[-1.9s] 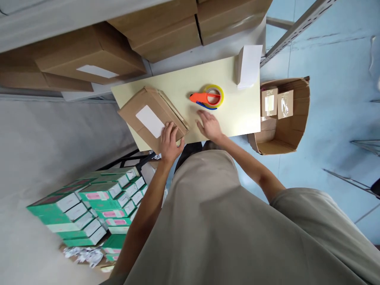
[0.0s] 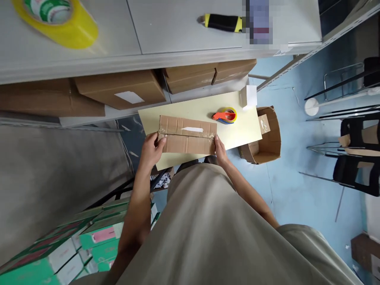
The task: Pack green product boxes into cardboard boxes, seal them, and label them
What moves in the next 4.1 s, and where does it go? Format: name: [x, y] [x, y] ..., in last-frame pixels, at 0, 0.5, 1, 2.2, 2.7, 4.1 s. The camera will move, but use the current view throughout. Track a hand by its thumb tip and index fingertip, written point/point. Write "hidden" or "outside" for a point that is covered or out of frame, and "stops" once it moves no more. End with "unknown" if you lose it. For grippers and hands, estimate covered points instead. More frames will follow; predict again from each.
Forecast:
small sealed cardboard box: [188, 135] [190, 139] [187, 134] [182, 125] stops
orange and blue tape dispenser: [225, 116] [225, 116] [225, 116] [224, 109] outside outside
left hand: [164, 139]/[164, 138] [179, 139]/[174, 142] [171, 145]/[167, 144] [227, 119]/[223, 118] [200, 59]/[174, 35] [236, 109]/[231, 107]
right hand: [216, 136]/[209, 133] [207, 131]/[210, 136] [212, 133]/[208, 132] [226, 115]/[226, 117] [163, 18]/outside [276, 38]/[282, 18]

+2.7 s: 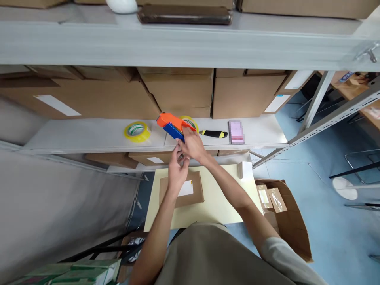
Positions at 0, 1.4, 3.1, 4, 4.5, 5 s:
orange and blue tape dispenser: [177, 127] [204, 127] hidden hidden hidden hidden
left hand: [189, 156]/[180, 144] [229, 182]/[227, 179] unknown
right hand: [177, 138]/[177, 128] [248, 141]/[253, 131] [247, 173]/[247, 173] [250, 170]/[251, 174] [252, 169]/[251, 174] [254, 170]/[252, 170]

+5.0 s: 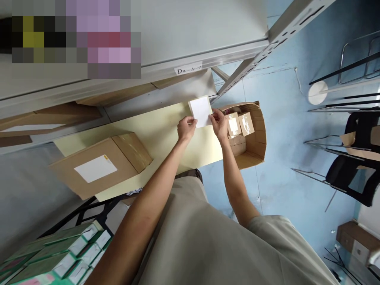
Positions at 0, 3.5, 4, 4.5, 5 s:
white label with yellow corner: [202, 111] [198, 91] [225, 101] [204, 134] [146, 179]
left hand: [196, 120]/[196, 120] [200, 130]/[195, 112] [198, 129]/[196, 114] [193, 131]/[193, 133] [122, 200]/[133, 193]
right hand: [209, 113]/[209, 109] [195, 65]/[197, 74] [232, 96]/[224, 102] [221, 135]/[215, 137] [156, 176]/[167, 174]

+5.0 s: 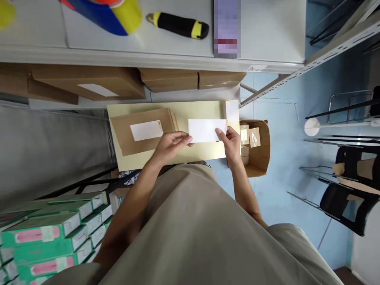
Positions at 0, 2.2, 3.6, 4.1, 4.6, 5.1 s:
white label with yellow corner: [208, 131] [87, 161] [136, 159] [139, 148] [148, 131] [150, 131]
left hand: [194, 137]/[191, 142] [64, 126]/[67, 135] [135, 155]/[130, 150] [127, 149]/[128, 150] [134, 134]/[137, 135] [135, 135]/[138, 135]
right hand: [217, 129]/[219, 134] [89, 162]/[111, 161] [148, 165]/[147, 169] [148, 147]/[156, 150] [154, 124]/[164, 129] [159, 125]/[166, 129]

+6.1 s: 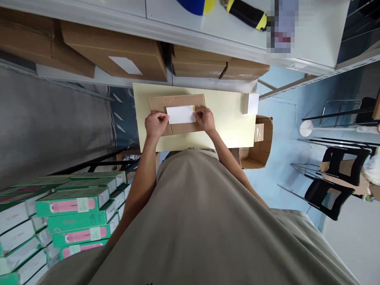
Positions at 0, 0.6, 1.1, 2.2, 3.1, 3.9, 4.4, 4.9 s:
right hand: [194, 112]/[194, 116] [194, 112]/[194, 115] [195, 113]/[194, 114] [176, 125]/[182, 108] [168, 127]/[172, 109] [161, 134]/[163, 117] [163, 125]/[165, 109] [165, 128]/[164, 114]

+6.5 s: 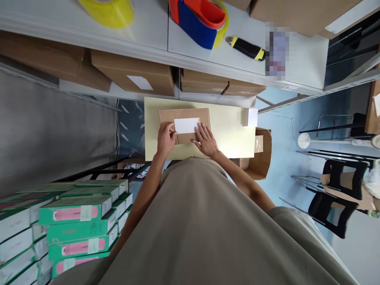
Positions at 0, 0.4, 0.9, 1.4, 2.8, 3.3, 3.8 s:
small sealed cardboard box: [185, 126] [186, 127] [197, 139] [193, 145] [263, 175] [262, 160] [262, 160]
left hand: [176, 133]/[175, 125] [165, 149]/[162, 137] [176, 140]/[174, 135] [178, 142]/[176, 138] [275, 180]/[272, 179] [280, 184]/[276, 183] [282, 165]/[273, 165]
right hand: [194, 140]/[196, 127] [201, 144]/[208, 134] [215, 147]/[220, 140] [217, 153]/[216, 153] [283, 177]/[282, 180] [278, 169]/[276, 168] [276, 162]/[273, 160]

